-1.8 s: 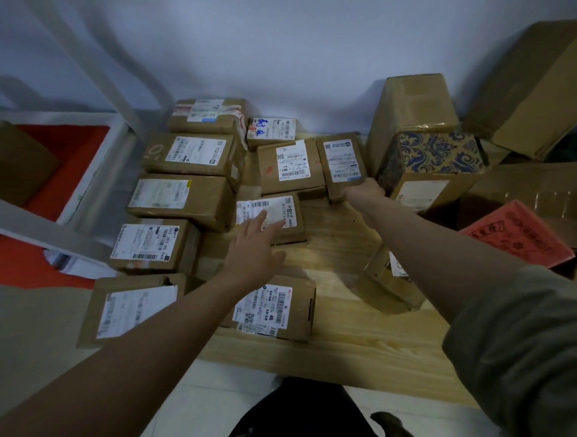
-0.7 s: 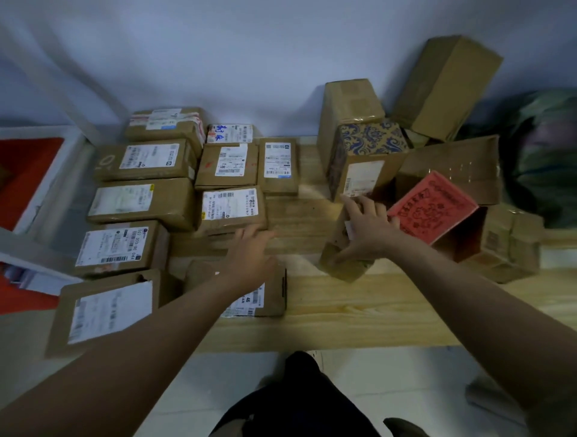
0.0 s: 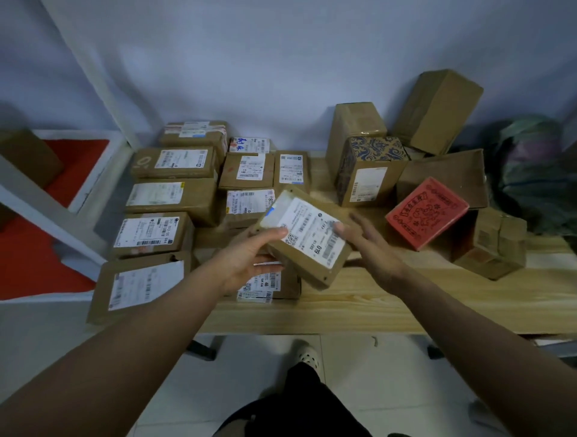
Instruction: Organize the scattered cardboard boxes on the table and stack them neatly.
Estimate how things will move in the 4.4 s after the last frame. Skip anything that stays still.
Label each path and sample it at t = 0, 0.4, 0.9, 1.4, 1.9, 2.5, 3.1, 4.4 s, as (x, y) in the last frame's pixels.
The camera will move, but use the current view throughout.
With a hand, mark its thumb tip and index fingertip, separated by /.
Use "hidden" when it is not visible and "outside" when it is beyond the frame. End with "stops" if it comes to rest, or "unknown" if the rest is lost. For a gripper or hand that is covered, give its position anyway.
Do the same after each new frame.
small cardboard box with long label: (305, 234) (332, 231) (292, 204) stops
cardboard box with blue patterned end: (371, 169) (371, 169) (371, 169) (367, 168) (356, 172) (346, 233) (344, 281) (330, 289)
red box: (426, 213) (426, 213) (426, 213) (426, 213) (426, 213) (426, 213) (444, 204) (394, 193)
left hand: (290, 235)/(282, 231) (260, 256)/(258, 259) (262, 245)/(262, 248) (381, 166)/(351, 152) (381, 181)/(367, 170) (343, 198)/(338, 212) (381, 221)/(361, 206) (406, 187)/(392, 185)
right hand: (335, 225)/(338, 219) (342, 226)/(340, 238) (308, 219)/(314, 218) (414, 174)/(414, 161) (383, 181)/(384, 136) (383, 176)/(378, 192) (399, 208)/(395, 191) (448, 184)/(440, 166)

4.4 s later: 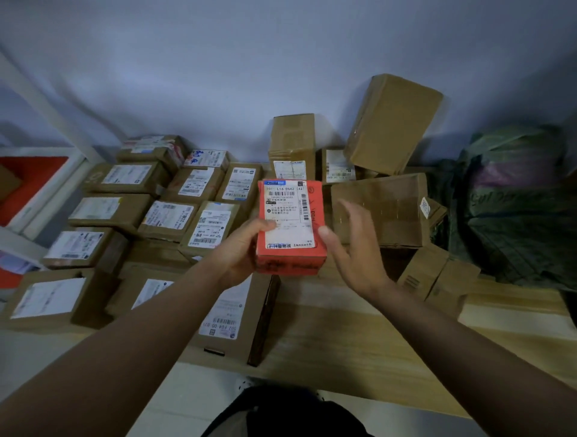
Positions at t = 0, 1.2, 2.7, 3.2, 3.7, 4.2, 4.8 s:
red box: (290, 225) (256, 235) stops
tall cardboard box with blue-marked label: (293, 147) (296, 152) (269, 165) stops
wide taped cardboard box with yellow-marked label: (383, 211) (383, 211) (383, 211) (364, 213) (347, 230) (335, 249) (313, 331)
left hand: (279, 224)/(285, 217) (277, 174)/(264, 161) (277, 193)/(267, 155) (320, 211)/(317, 186) (339, 215)/(338, 223) (316, 265)/(314, 253) (314, 288)/(319, 286)
right hand: (317, 227)/(336, 199) (297, 175)/(315, 163) (294, 179)/(315, 172) (387, 222)/(437, 210) (359, 261)/(363, 227) (361, 270)/(369, 259) (366, 324)/(367, 319)

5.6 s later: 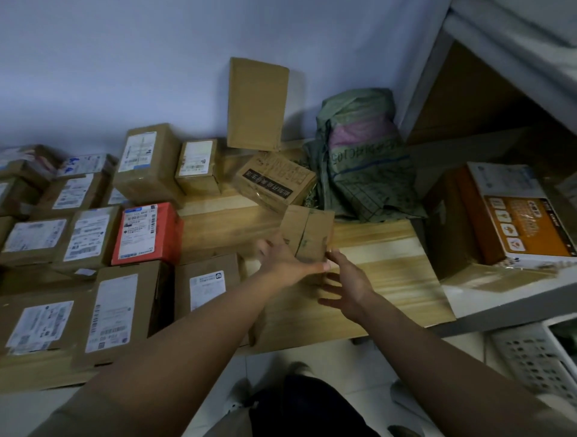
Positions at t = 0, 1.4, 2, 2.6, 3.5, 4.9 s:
small taped cardboard box: (306, 237) (241, 240) (206, 210) (193, 211) stops
cardboard box with black printed stripe: (275, 181) (275, 181) (275, 181) (271, 180) (261, 196) (276, 275)
large plain cardboard box: (257, 104) (257, 104) (257, 104) (257, 104) (257, 104) (279, 138)
left hand: (329, 265)/(285, 231) (192, 239)/(229, 257) (174, 230)/(166, 213) (204, 218)/(200, 209) (243, 182)/(262, 194) (285, 154)/(252, 139)
right hand: (331, 250)/(321, 258) (261, 225)/(258, 231) (209, 200)/(215, 198) (271, 203)/(297, 165) (300, 196)/(269, 225) (294, 151)/(298, 161)

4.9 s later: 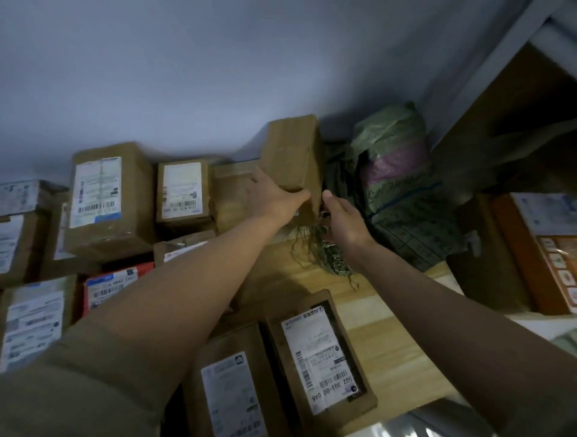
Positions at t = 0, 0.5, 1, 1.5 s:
large plain cardboard box: (293, 162) (270, 177) (284, 212) (255, 197)
left hand: (311, 191)/(260, 166) (275, 245)/(299, 203) (277, 239)/(252, 224) (207, 244)/(195, 227)
right hand: (326, 190)/(323, 196) (299, 187)/(279, 203) (318, 227)/(299, 238) (277, 207)/(287, 213)

